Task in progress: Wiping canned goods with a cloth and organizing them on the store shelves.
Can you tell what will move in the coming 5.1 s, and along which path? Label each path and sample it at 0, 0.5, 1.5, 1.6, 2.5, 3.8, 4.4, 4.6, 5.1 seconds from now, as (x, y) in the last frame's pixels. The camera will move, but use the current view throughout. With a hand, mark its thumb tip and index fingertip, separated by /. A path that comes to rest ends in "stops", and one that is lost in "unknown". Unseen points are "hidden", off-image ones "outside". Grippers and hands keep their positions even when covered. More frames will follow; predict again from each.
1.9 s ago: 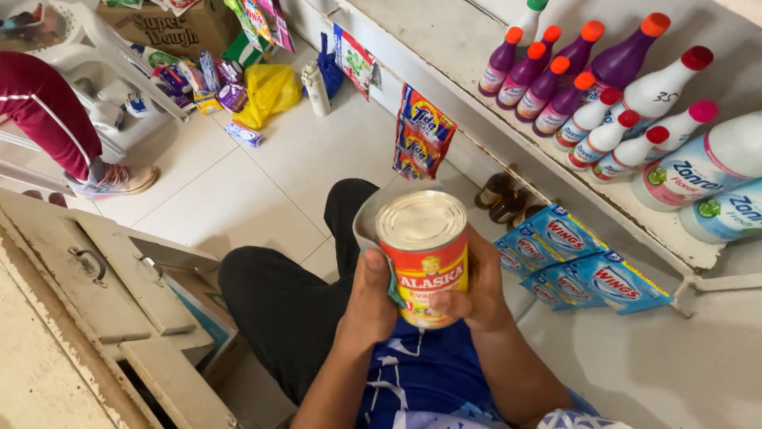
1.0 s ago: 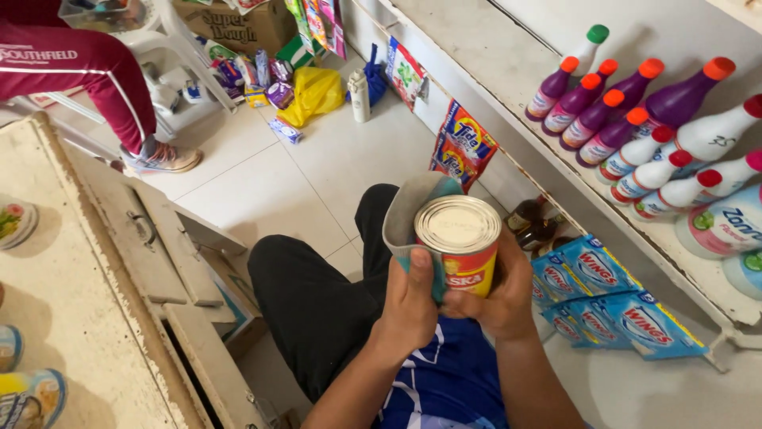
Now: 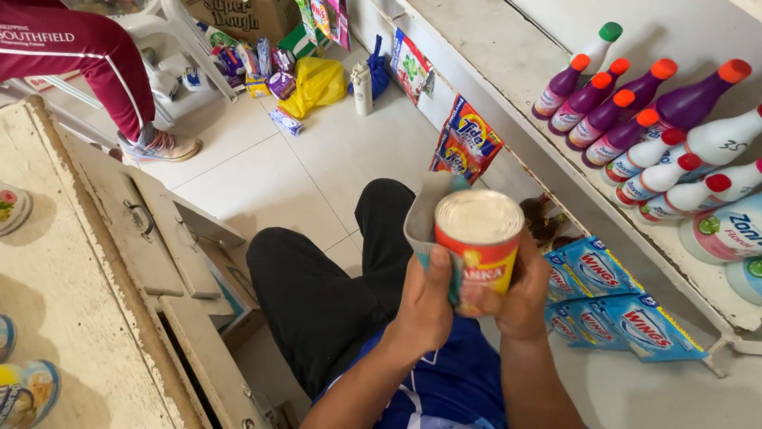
grey and teal cloth: (426, 223) (423, 214) (443, 235) (441, 230) (438, 221) (438, 236) (435, 232) (430, 234) (436, 234)
left hand: (444, 250)/(477, 220) (436, 251)/(454, 205) (458, 258)/(454, 200) (470, 254)/(463, 197) (446, 244)/(469, 205) (449, 250)/(449, 193) (448, 249)/(451, 193) (441, 255)/(448, 198) (452, 247)/(458, 191)
right hand: (467, 295)/(488, 215) (449, 307)/(475, 228) (477, 272)/(503, 208) (466, 290)/(493, 222) (465, 287)/(487, 229) (462, 278)/(488, 218) (461, 292)/(483, 225) (457, 290)/(480, 225) (469, 286)/(487, 226)

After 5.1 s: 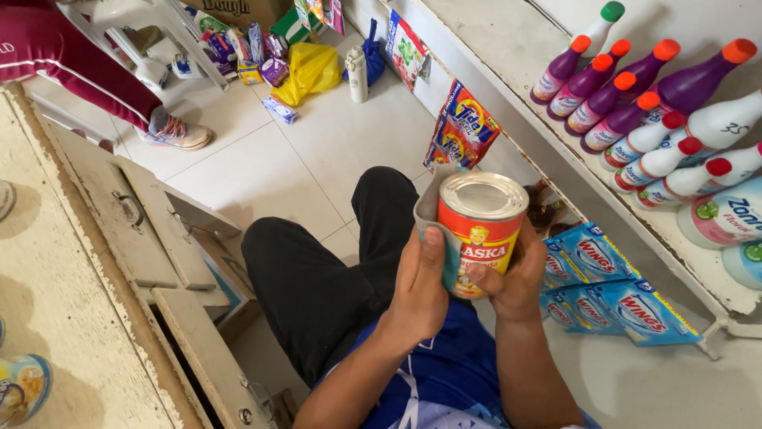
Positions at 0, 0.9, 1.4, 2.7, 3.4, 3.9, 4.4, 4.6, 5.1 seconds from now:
red and yellow Alaska milk can: (479, 230) (473, 228) (479, 221) (471, 231) (468, 230) (474, 226) (462, 233) stops
grey and teal cloth: (430, 219) (426, 219) (432, 224) (424, 221) (417, 220) (423, 217) (413, 216) stops
left hand: (446, 233)/(453, 176) (441, 233)/(445, 179) (439, 242)/(439, 182) (424, 232)/(432, 173) (423, 237)/(438, 183) (436, 238)/(443, 186) (423, 232)/(438, 186) (415, 233)/(444, 196) (426, 234)/(428, 179)
right hand: (464, 273)/(484, 213) (452, 267)/(480, 207) (464, 257)/(485, 208) (453, 269)/(477, 208) (449, 266)/(476, 208) (456, 259)/(481, 206) (444, 272)/(466, 213) (442, 269)/(469, 212) (441, 265)/(470, 205)

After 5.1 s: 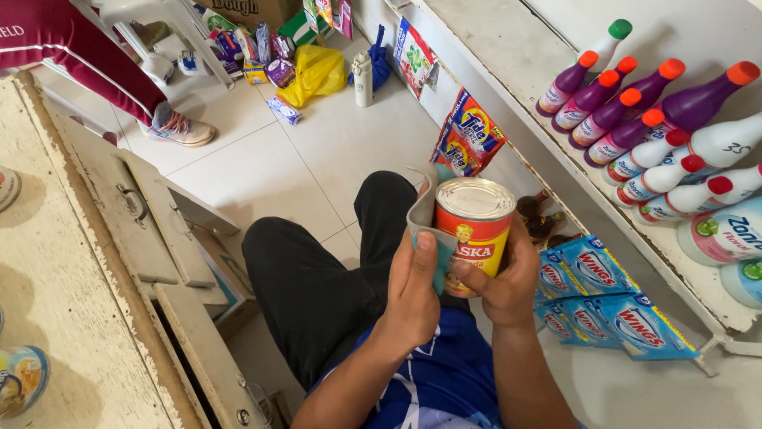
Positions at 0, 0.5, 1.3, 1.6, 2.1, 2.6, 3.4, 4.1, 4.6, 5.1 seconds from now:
grey and teal cloth: (425, 222) (430, 220) (427, 218) (427, 219) (426, 219) (426, 219) (436, 218) (435, 203) stops
left hand: (437, 237)/(439, 182) (447, 239)/(454, 189) (440, 233)/(452, 183) (442, 234)/(458, 187) (440, 233)/(460, 192) (439, 237)/(453, 189) (454, 236)/(464, 190) (435, 235)/(439, 177) (440, 240)/(437, 179) (441, 238)/(438, 181)
right hand: (448, 269)/(478, 210) (454, 269)/(482, 213) (451, 271)/(481, 209) (452, 272)/(480, 210) (450, 271)/(479, 208) (450, 273)/(477, 213) (461, 279)/(485, 217) (449, 289)/(482, 212) stops

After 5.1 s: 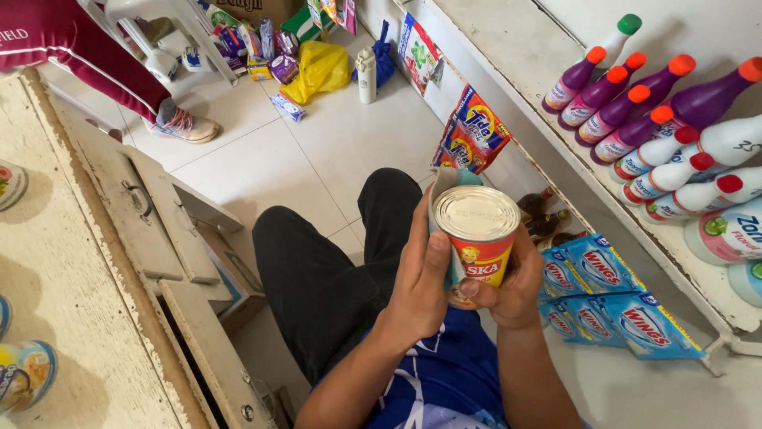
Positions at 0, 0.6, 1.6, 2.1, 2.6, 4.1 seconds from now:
grey and teal cloth: (439, 197) (436, 195) (431, 195) (424, 191) (422, 194) (427, 206)
left hand: (444, 237)/(441, 179) (443, 239)/(440, 177) (437, 234)/(429, 177) (432, 233)/(428, 176) (422, 232)/(439, 178) (442, 232)/(441, 177)
right hand: (455, 289)/(480, 218) (454, 288)/(476, 221) (449, 278)/(473, 213) (428, 284)/(459, 225) (440, 290)/(466, 215) (441, 281)/(474, 216)

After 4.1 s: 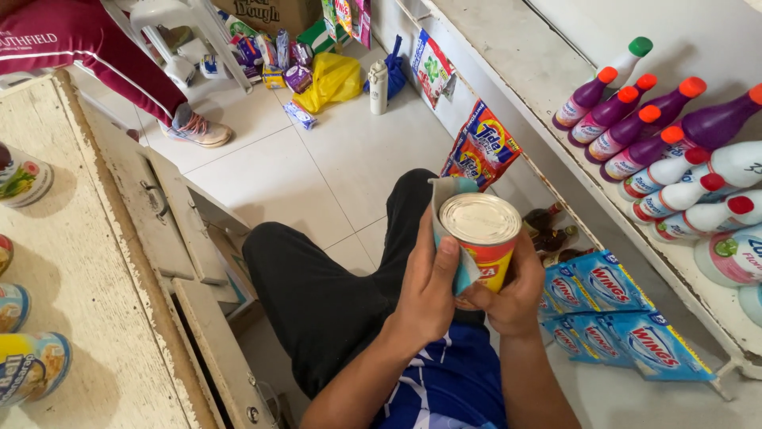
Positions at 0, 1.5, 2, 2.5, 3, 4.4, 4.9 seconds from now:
left hand: (458, 240)/(457, 187) (454, 235)/(479, 194) (454, 236)/(464, 191) (455, 237)/(459, 189) (455, 235)/(463, 190) stops

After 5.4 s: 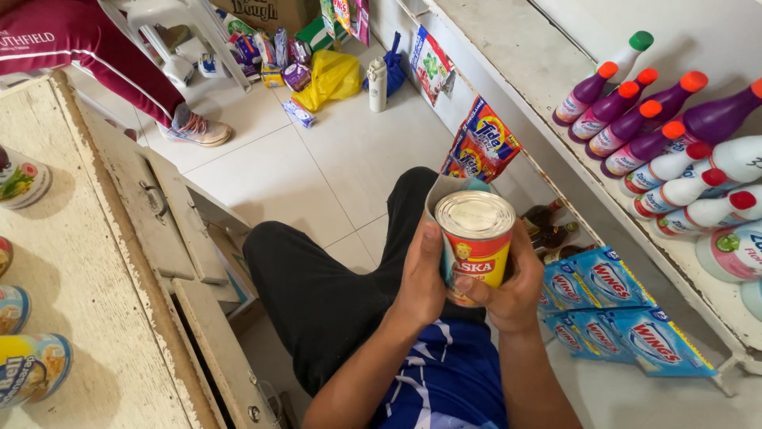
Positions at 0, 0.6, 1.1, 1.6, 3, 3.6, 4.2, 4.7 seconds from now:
left hand: (442, 227)/(465, 190) (435, 235)/(469, 201) (437, 230)/(451, 181) (443, 231)/(459, 184) (432, 228)/(475, 195) (431, 227)/(473, 197) (431, 228)/(474, 198) (426, 225)/(467, 195)
right hand: (453, 282)/(483, 216) (463, 298)/(484, 229) (440, 286)/(472, 218) (449, 289)/(482, 213) stops

